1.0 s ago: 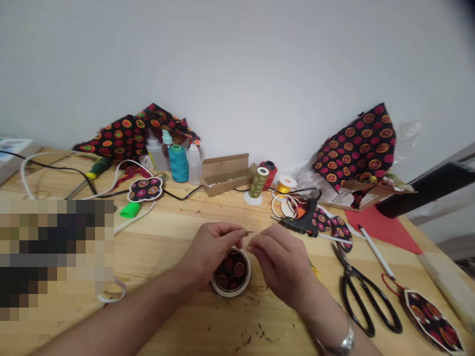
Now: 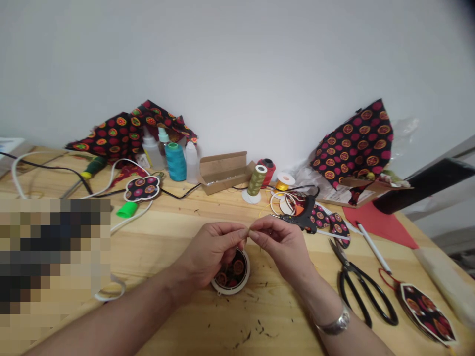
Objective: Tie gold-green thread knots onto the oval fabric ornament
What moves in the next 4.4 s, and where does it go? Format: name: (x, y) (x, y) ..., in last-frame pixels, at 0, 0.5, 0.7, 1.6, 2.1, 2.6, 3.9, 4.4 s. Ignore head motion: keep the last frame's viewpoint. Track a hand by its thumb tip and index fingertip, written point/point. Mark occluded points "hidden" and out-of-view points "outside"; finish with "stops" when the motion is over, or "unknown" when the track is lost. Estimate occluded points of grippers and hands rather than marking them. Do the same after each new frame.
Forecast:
left hand: (248, 231)/(244, 245) (249, 234)/(245, 251) (251, 236)/(251, 248) (250, 237)/(253, 242) (247, 230)/(248, 241) (246, 230)/(250, 240) (243, 226)/(245, 234) (244, 228)/(246, 234)
right hand: (251, 235)/(253, 233) (254, 231)/(255, 236) (256, 232)/(256, 237) (256, 232)/(255, 237) (256, 231)/(253, 235) (256, 233)/(251, 238) (249, 241)/(243, 244) (249, 241)/(243, 247)

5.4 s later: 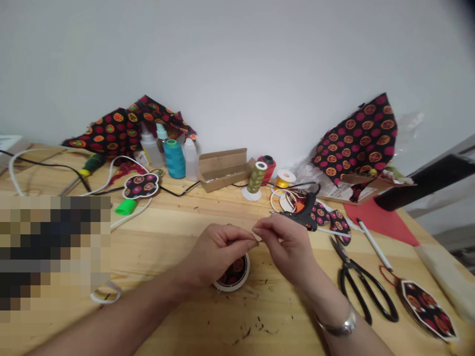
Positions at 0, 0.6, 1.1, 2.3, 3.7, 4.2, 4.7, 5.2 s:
gold-green thread: (257, 238) (247, 223) (245, 223) (256, 241) (242, 221) (226, 206) (209, 188) (215, 191)
left hand: (255, 241)/(261, 246) (244, 225)/(247, 228) (243, 223)/(244, 227) (255, 245)/(260, 255) (240, 221)/(242, 223) (228, 205)/(228, 212) (213, 189)/(214, 190) (217, 196)/(219, 197)
right hand: (260, 228)/(255, 234) (253, 231)/(251, 238) (249, 237)/(246, 245) (257, 230)/(253, 238) (246, 243)/(240, 253) (236, 275)/(229, 285) (239, 283)/(243, 291) (346, 284)/(351, 270)

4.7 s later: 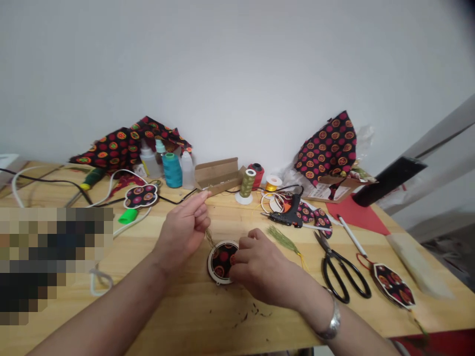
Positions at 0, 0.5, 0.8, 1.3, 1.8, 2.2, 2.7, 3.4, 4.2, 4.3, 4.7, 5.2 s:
gold-green thread: (207, 194) (213, 195) (222, 195) (231, 193) (240, 195) (225, 193) (231, 194) (223, 198) (226, 207) stops
large black scissors: (336, 262) (337, 263) (338, 263) (340, 262) (284, 282) (288, 260) (338, 254) (333, 253) stops
left hand: (211, 194)/(211, 196) (215, 199)/(216, 200) (222, 199)/(225, 200) (228, 200)/(234, 197) (238, 205)/(243, 202) (221, 203)/(225, 200) (231, 198)/(229, 205) (224, 200)/(221, 209) (228, 208)/(224, 218) stops
right hand: (236, 275)/(240, 282) (329, 271)/(333, 260) (332, 272)/(336, 260) (347, 277)/(347, 260) (277, 304)/(283, 278) (283, 262)/(295, 264) (343, 259)/(343, 264) (228, 227)/(228, 230) (240, 233)/(244, 243) (235, 229)/(237, 234) (220, 247)/(222, 243) (230, 242)/(235, 253)

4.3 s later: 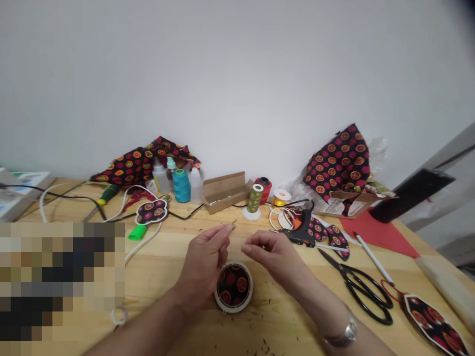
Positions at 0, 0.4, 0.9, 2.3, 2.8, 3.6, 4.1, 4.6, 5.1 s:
gold-green thread: (232, 225) (233, 229) (232, 228) (236, 231) (252, 253) (238, 234) (240, 236) stops
left hand: (234, 227)/(230, 236) (235, 229)/(234, 235) (233, 228)/(232, 233) (236, 232)/(236, 237) (254, 254)/(255, 264) (238, 234)/(238, 242) (241, 236)/(240, 246) (239, 236)/(239, 247) (238, 235)/(244, 237)
right hand: (243, 250)/(245, 256) (226, 269)/(229, 264) (237, 265)/(243, 277) (241, 267)/(243, 270) (255, 247)/(255, 253) (247, 256)/(248, 262) (248, 251)/(250, 258) (248, 251)/(249, 258) (248, 253)/(247, 262)

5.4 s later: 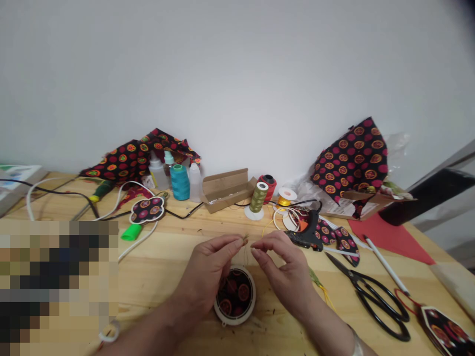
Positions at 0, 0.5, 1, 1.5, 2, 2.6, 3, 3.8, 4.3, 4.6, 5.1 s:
left hand: (243, 242)/(245, 242) (248, 248)/(252, 250) (249, 250)/(253, 250) (241, 240)/(247, 242) (246, 246)/(251, 250) (240, 237)/(246, 240) (242, 241)/(247, 245) stops
right hand: (256, 251)/(253, 254) (257, 250)/(255, 253) (253, 259)/(251, 263) (261, 243)/(255, 240) (244, 263)/(242, 258) (259, 255)/(261, 262) (257, 280)/(256, 284) (257, 254)/(259, 255) (256, 253)/(256, 247) (257, 252)/(255, 255) (255, 255)/(255, 257)

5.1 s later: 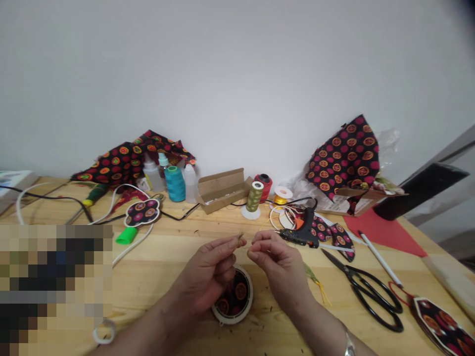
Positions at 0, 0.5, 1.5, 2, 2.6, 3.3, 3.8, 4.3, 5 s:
gold-green thread: (243, 238) (243, 239) (246, 245) (242, 248) (245, 247) (243, 249) (246, 247) stops
left hand: (239, 241)/(244, 244) (240, 241)/(246, 243) (242, 250)/(247, 251) (239, 252)/(248, 250) (237, 251)/(246, 251) (238, 251)/(247, 253) (241, 251)/(250, 254) (239, 249)/(246, 252) (241, 249)/(246, 252)
right hand: (250, 253)/(250, 255) (247, 257)/(250, 258) (244, 258)/(249, 250) (241, 260)/(241, 245) (243, 260)/(239, 259) (244, 260)/(240, 261) (245, 274)/(241, 272) (242, 272)/(233, 269) (239, 281)/(232, 289)

